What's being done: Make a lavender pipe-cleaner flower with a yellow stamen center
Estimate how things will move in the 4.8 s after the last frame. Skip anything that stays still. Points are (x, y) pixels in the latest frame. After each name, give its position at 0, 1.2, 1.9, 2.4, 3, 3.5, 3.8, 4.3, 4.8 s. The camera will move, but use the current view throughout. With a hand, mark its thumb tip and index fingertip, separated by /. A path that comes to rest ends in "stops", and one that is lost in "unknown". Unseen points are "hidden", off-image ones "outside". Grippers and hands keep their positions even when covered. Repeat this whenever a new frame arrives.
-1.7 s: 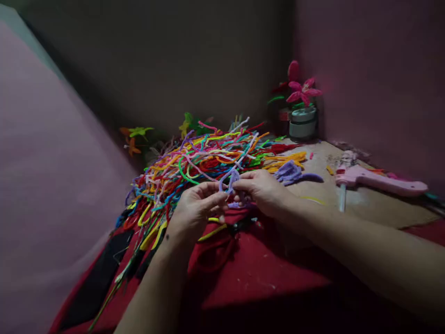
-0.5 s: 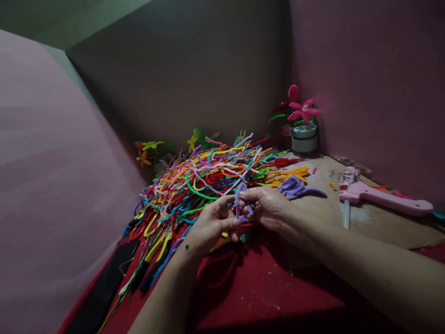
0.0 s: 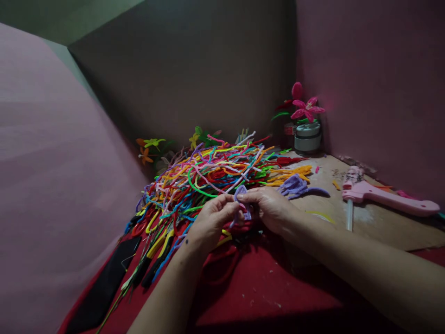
lavender pipe-cleaner petal: (241, 199) (238, 201) (233, 194) (231, 195) (230, 196) (232, 196) (232, 195) (232, 195) (237, 194)
left hand: (241, 204)/(244, 203) (240, 204)/(238, 212) (235, 208)/(233, 206) (232, 209)/(232, 208) (234, 206)/(231, 205) (232, 208)/(232, 207) (235, 204)/(233, 204) (233, 208)/(231, 210) (234, 208)/(235, 209)
right hand: (238, 199)/(241, 203) (238, 186)/(245, 198) (237, 190)/(243, 193) (233, 199)/(238, 204) (234, 201)/(239, 208) (235, 199)/(240, 205) (239, 195)/(242, 202) (236, 201)/(241, 208) (240, 201)/(245, 208)

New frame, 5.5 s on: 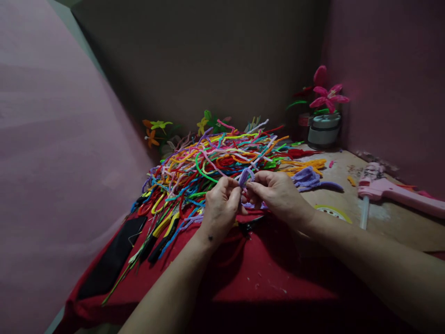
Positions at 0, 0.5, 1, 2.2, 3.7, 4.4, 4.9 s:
lavender pipe-cleaner petal: (245, 178) (251, 180) (247, 191) (252, 185) (250, 185) (250, 177) (252, 182)
left hand: (242, 189)/(241, 188) (243, 187)/(245, 186) (248, 189)/(251, 189) (252, 193)/(248, 200) (251, 190)/(251, 198) (246, 190)/(250, 189) (242, 191)/(246, 193)
right hand: (247, 185)/(249, 194) (246, 186)/(247, 188) (247, 179)/(246, 184) (250, 172)/(259, 183) (248, 175)/(253, 189) (247, 187)/(248, 190) (251, 191)/(250, 193)

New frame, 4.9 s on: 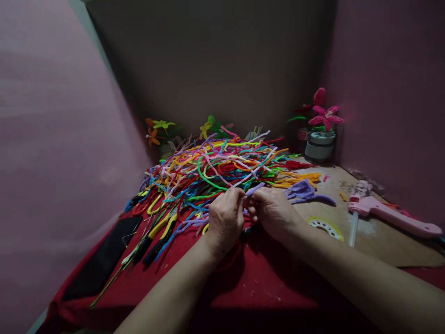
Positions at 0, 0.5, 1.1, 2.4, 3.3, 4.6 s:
lavender pipe-cleaner petal: (253, 190) (253, 191) (254, 189) (254, 188) (254, 187) (241, 188)
left hand: (243, 198)/(246, 201) (245, 198)/(247, 202) (249, 197)/(249, 202) (255, 199)/(250, 209) (248, 196)/(249, 198) (243, 194)/(244, 192)
right hand: (252, 199)/(252, 201) (249, 202)/(251, 204) (251, 200)/(252, 200) (249, 187)/(247, 196) (247, 192)/(251, 198) (247, 200)/(246, 205)

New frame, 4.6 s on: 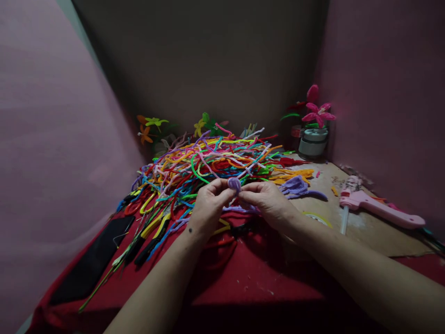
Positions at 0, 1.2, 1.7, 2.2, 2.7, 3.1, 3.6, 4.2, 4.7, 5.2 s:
lavender pipe-cleaner petal: (234, 186) (234, 196) (236, 202) (235, 201) (236, 199) (231, 194) stops
left hand: (237, 191)/(238, 189) (233, 204)/(238, 205) (235, 207)/(237, 206) (237, 196)/(235, 202) (236, 198)/(236, 199) (237, 197)/(237, 194) (238, 192)/(235, 198) (234, 184)/(228, 193) (236, 188)/(233, 196) (240, 192)/(236, 201)
right hand: (240, 197)/(239, 202) (240, 208)/(243, 214) (237, 210)/(241, 216) (237, 209)/(243, 215) (235, 207)/(240, 210) (236, 205)/(243, 210) (233, 204)/(242, 212) (234, 203)/(241, 210) (232, 203)/(240, 212) (234, 207)/(244, 214)

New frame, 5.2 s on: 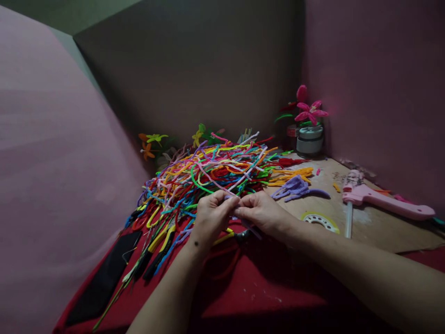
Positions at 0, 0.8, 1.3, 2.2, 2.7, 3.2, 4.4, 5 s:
lavender pipe-cleaner petal: (232, 201) (235, 204) (240, 195) (243, 193) stops
left hand: (238, 199)/(236, 208) (233, 193)/(233, 199) (231, 191)/(227, 195) (239, 200)/(235, 202) (240, 203)/(243, 204) (240, 203)/(240, 209) (238, 199)/(240, 206) (232, 193)/(239, 203)
right hand: (234, 213)/(244, 220) (234, 211)/(246, 218) (237, 200)/(245, 208) (245, 203)/(246, 206) (243, 199)/(248, 204) (238, 195)/(238, 203) (242, 197)/(239, 201) (241, 198)/(243, 201)

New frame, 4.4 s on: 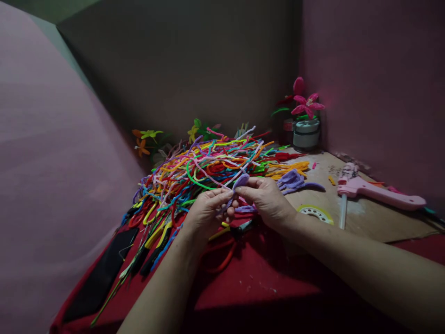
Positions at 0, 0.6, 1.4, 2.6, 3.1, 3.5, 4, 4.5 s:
lavender pipe-cleaner petal: (240, 184) (239, 185) (240, 186) (243, 185) (239, 187) (243, 176) (301, 185) (305, 195)
left hand: (234, 193)/(236, 200) (227, 188)/(235, 198) (239, 197)/(239, 205) (232, 188)/(231, 191) (235, 193)/(235, 197) (241, 184)/(236, 186) (295, 191)/(290, 188) (248, 186)/(246, 187)
right hand: (237, 191)/(235, 196) (236, 192)/(238, 196) (239, 194)/(241, 197) (244, 178)/(246, 183) (240, 179)/(241, 185) (221, 229)/(235, 240) (221, 276)/(228, 277) (218, 274)/(227, 274)

